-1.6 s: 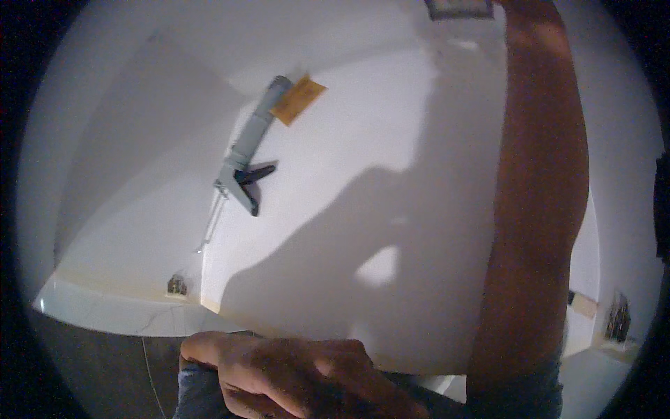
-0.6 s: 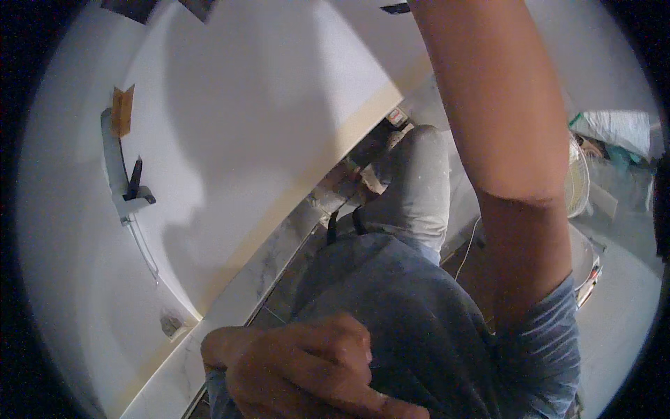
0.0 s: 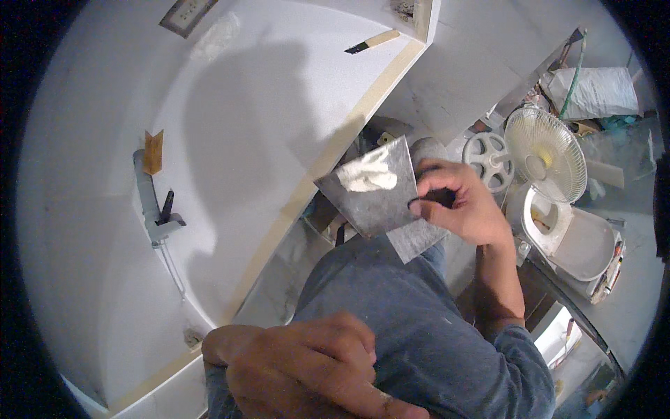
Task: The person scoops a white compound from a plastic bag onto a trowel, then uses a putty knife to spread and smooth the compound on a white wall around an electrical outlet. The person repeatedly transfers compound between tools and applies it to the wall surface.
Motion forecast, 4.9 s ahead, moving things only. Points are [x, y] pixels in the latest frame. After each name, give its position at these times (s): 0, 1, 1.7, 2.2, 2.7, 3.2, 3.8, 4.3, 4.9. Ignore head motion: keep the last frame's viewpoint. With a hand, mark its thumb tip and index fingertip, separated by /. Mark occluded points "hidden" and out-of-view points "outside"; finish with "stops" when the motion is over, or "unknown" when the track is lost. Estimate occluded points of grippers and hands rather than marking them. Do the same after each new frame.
dark metal scraper blade: [371, 189] [301, 187] [321, 216] [299, 212] [282, 230] [184, 154] [169, 84] stops
gray metal scraper blade: [415, 238] [362, 229] [374, 215] [375, 172] [326, 167] [310, 72] [180, 25] [174, 38] [167, 40]
left hand: outside/[367, 413] [293, 217]/[289, 193] [305, 246]/[314, 225] [286, 234]/[275, 190] [246, 224]/[260, 191] [170, 162]/[179, 138] [160, 88]/[166, 79] [160, 87]/[167, 77] [162, 87]/[168, 83]
right hand: [414, 209]/[421, 201] [363, 208]/[360, 189] [376, 191]/[344, 185] [381, 203]/[379, 144] [366, 187]/[311, 185] [323, 86]/[276, 59] [198, 23]/[201, 20] [184, 39]/[184, 37] [181, 43]/[180, 40]

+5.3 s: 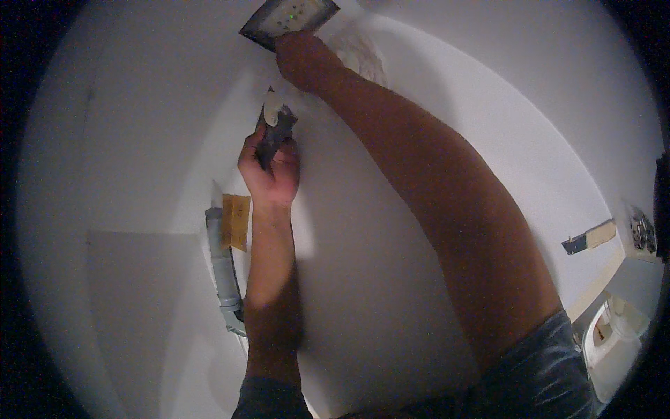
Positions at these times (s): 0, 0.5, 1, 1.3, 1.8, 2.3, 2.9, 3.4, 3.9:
dark metal scraper blade: [275, 128] [274, 120] [267, 125] [264, 129] [267, 124] [264, 116] [263, 119] stops
gray metal scraper blade: [266, 41] [276, 37] [266, 18] [265, 9] [258, 1] [286, 64] [277, 85] [262, 53] [284, 38]
left hand: [258, 131]/[269, 120] [255, 126]/[265, 113] [254, 129]/[262, 115] [253, 127]/[262, 116] [251, 124]/[260, 112] [253, 117]/[257, 103] [253, 121]/[256, 110] [257, 126]/[255, 115] [245, 125]/[250, 111]
right hand: [280, 56]/[283, 52] [292, 58]/[291, 52] [285, 31]/[283, 22] [287, 6]/[283, 0] outside [295, 41]/[277, 46] [286, 60]/[265, 72] [271, 30]/[253, 26] [294, 41]/[295, 24]

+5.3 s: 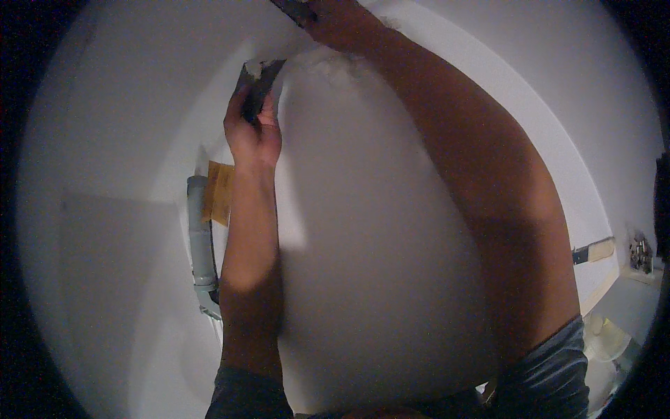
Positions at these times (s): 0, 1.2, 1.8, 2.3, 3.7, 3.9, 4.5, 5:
dark metal scraper blade: [258, 88] [254, 93] [250, 93] [252, 90] [236, 95] [242, 94] [244, 92] [281, 60]
gray metal scraper blade: [296, 12] [290, 15] [289, 15] [294, 9] outside outside outside outside
left hand: [241, 90]/[248, 77] [239, 96]/[246, 84] [235, 96]/[243, 83] [236, 94]/[245, 81] [224, 98]/[236, 85] [229, 99]/[241, 85] [229, 97]/[240, 87] [251, 73]/[262, 61]
right hand: [303, 19]/[305, 11] [305, 32]/[311, 27] [309, 29]/[315, 20] [313, 22]/[317, 12] outside outside outside [299, 1]/outside

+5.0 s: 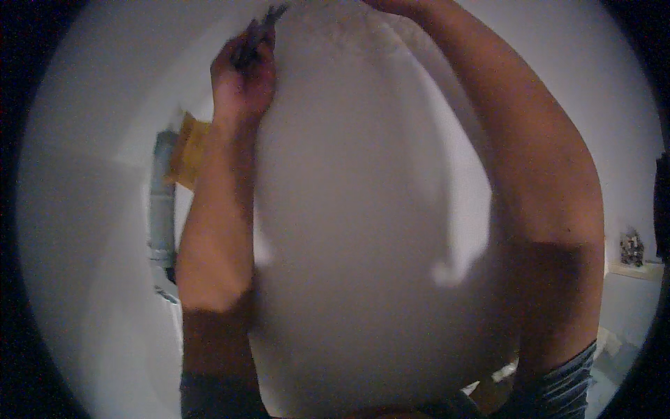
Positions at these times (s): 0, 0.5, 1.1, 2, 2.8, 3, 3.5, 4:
dark metal scraper blade: [254, 39] [240, 53] [292, 51] [283, 36] [294, 32] [289, 34] [272, 30] [289, 30]
gray metal scraper blade: outside [341, 25] [356, 9] hidden hidden hidden [328, 6] outside
left hand: [219, 48]/[233, 37] [222, 37]/[236, 33] [266, 31]/[288, 25] [261, 42]/[269, 35] [256, 37]/[268, 34] [261, 32]/[273, 29] [259, 44]/[269, 38] [253, 25]/[263, 22]
right hand: outside [332, 23]/outside [346, 6]/[324, 2] outside outside outside [322, 10]/outside outside

